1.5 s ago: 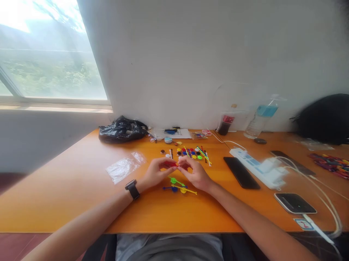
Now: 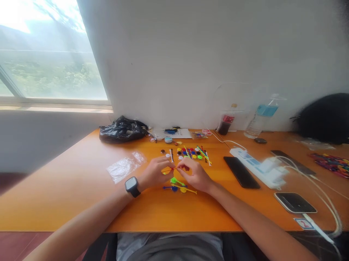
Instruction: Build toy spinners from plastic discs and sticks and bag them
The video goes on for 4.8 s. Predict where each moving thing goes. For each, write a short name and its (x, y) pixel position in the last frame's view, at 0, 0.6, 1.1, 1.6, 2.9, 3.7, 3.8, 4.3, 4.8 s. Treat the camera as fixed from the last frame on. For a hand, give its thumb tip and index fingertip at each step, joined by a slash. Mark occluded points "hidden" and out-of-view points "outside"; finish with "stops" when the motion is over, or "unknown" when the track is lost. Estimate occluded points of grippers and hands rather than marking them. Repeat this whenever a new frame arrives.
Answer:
green toy spinner: (174, 181) (174, 181) (174, 181) (174, 181) (172, 182) (169, 182) (169, 181) (168, 180) (167, 178)
yellow toy spinner: (183, 189) (183, 189) (183, 189) (183, 189) (183, 189) (183, 189) (183, 189) (179, 179) (177, 179)
left hand: (173, 170)/(177, 170) (178, 168)/(179, 165) (176, 164)/(175, 163) (171, 164)/(171, 164) (180, 193)/(184, 172) (179, 194)/(184, 176) (179, 192)/(182, 178) (178, 189)/(178, 178) (176, 184)/(176, 178)
right hand: (178, 169)/(178, 171) (183, 161)/(178, 160) (192, 155)/(194, 179) (196, 152)/(191, 176) (182, 160)/(181, 167) (183, 196)/(173, 167) (184, 198)/(173, 166) (180, 186)/(176, 175) (179, 185)/(181, 179)

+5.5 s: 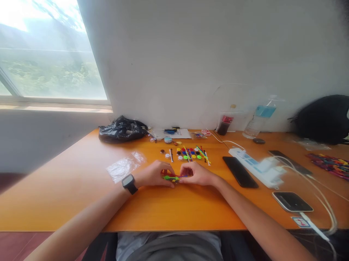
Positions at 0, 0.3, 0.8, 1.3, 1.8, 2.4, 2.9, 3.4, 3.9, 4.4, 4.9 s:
left hand: (176, 187)/(175, 177) (175, 189)/(174, 177) (174, 186)/(170, 179) (167, 182)/(172, 179) (170, 181)/(173, 180) (172, 181)/(176, 179) (170, 164)/(173, 160) (168, 158)/(173, 156) (166, 162)/(168, 160) (167, 157)/(166, 155) (168, 157)/(168, 154)
right hand: (179, 182)/(183, 178) (180, 183)/(184, 177) (180, 183)/(186, 178) (181, 182)/(187, 177) (180, 182)/(186, 176) (183, 184)/(180, 174) (180, 167)/(180, 169) (181, 167)/(176, 168) (174, 176)/(169, 166) (173, 175)/(170, 169) (177, 168)/(172, 170)

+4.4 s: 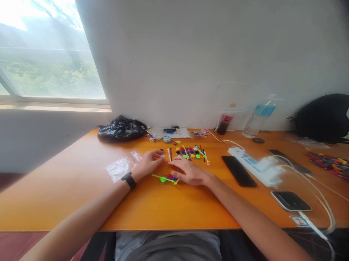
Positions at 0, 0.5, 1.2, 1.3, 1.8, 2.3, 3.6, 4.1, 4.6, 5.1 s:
white plastic disc: (162, 157) (164, 156) (164, 156) (164, 156) (164, 155) (167, 158) (172, 164) stops
white plastic stick: (169, 155) (169, 161) (172, 163) (173, 166) (176, 155) (174, 158) (174, 166) stops
left hand: (165, 157)/(164, 155) (166, 156)/(166, 154) (167, 157)/(166, 155) (167, 157)/(165, 155) (167, 156)/(165, 155) (172, 161)/(169, 158) (173, 167)/(173, 165) (173, 168)/(172, 168) (174, 164)/(175, 166) (175, 167)/(174, 164)
right hand: (172, 175)/(168, 168) (175, 168)/(171, 170) (174, 169)/(173, 175) (174, 169)/(174, 175) (178, 160)/(176, 159) (181, 158)/(181, 156) (178, 166)/(177, 168) (178, 166)/(177, 169) (181, 163)/(177, 165) (187, 158)/(179, 157)

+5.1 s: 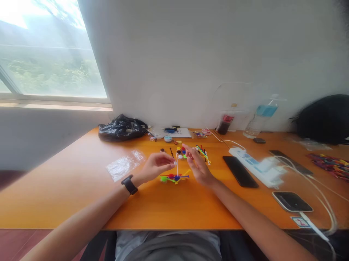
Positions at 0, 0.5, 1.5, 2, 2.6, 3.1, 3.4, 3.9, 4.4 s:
white plastic disc: (176, 163) (174, 161) (164, 147) (166, 153) (172, 159) (175, 164) (175, 164) (175, 165) (174, 169)
white plastic stick: (177, 165) (175, 161) (166, 146) (167, 153) (174, 158) (177, 165) (176, 163) (175, 165) (174, 168)
left hand: (177, 166)/(175, 163) (175, 163)/(173, 161) (162, 149)/(163, 148) (165, 153)/(168, 154) (170, 160)/(170, 157) (174, 164)/(175, 163) (176, 166)/(176, 163) (172, 166)/(173, 166) (169, 170)/(170, 170)
right hand: (188, 158)/(180, 157) (191, 154)/(185, 166) (191, 153)/(183, 164) (191, 153)/(183, 165) (182, 161)/(178, 159) (179, 167)/(173, 156) (179, 165)/(175, 164) (178, 164)/(177, 166) (178, 169)/(177, 170)

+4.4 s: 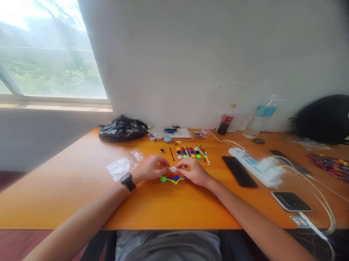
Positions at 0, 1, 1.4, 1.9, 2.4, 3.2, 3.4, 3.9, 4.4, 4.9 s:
white plastic disc: (173, 169) (172, 170) (172, 170) (172, 170) (172, 170) (172, 170) (169, 169) (164, 170) stops
white plastic stick: (173, 168) (172, 169) (172, 170) (172, 170) (172, 170) (173, 170) (170, 167) (165, 169) (164, 170) (163, 171)
black plastic stick: (172, 154) (172, 154) (172, 154) (172, 154) (172, 154) (182, 151) (186, 157) (187, 159) (188, 158) (187, 156)
left hand: (169, 170)/(170, 170) (166, 168)/(166, 172) (164, 155)/(166, 156) (163, 150)/(165, 150) (161, 152)/(163, 153) (166, 173)/(163, 174) (164, 172)/(161, 174) (159, 171)/(158, 172) (157, 172)/(155, 174) (156, 161)/(157, 167)
right hand: (178, 169)/(177, 170) (179, 168)/(176, 171) (182, 161)/(180, 163) (174, 151)/(174, 155) (172, 152)/(172, 154) (181, 150)/(181, 153) (187, 155)/(187, 157) stops

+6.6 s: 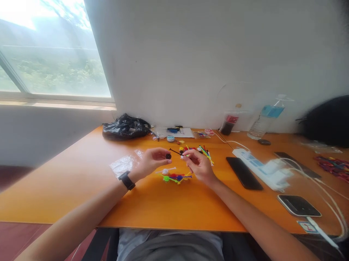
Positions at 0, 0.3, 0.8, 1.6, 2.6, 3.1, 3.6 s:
black plastic disc: (168, 156) (171, 160) (173, 162) (173, 162) (174, 160) (171, 157) (170, 155)
black plastic stick: (178, 153) (173, 162) (170, 165) (170, 165) (175, 160) (172, 157) (171, 156)
left hand: (173, 162)/(169, 156) (175, 166)/(173, 160) (175, 167)/(176, 163) (175, 166)/(175, 163) (173, 161)/(172, 159) (172, 159)/(170, 158) (170, 157)/(169, 157)
right hand: (184, 157)/(183, 157) (181, 163)/(178, 162) (181, 165)/(178, 166) (181, 164)/(178, 166) (193, 152)/(196, 171) (193, 152)/(193, 174) (187, 156)/(189, 171)

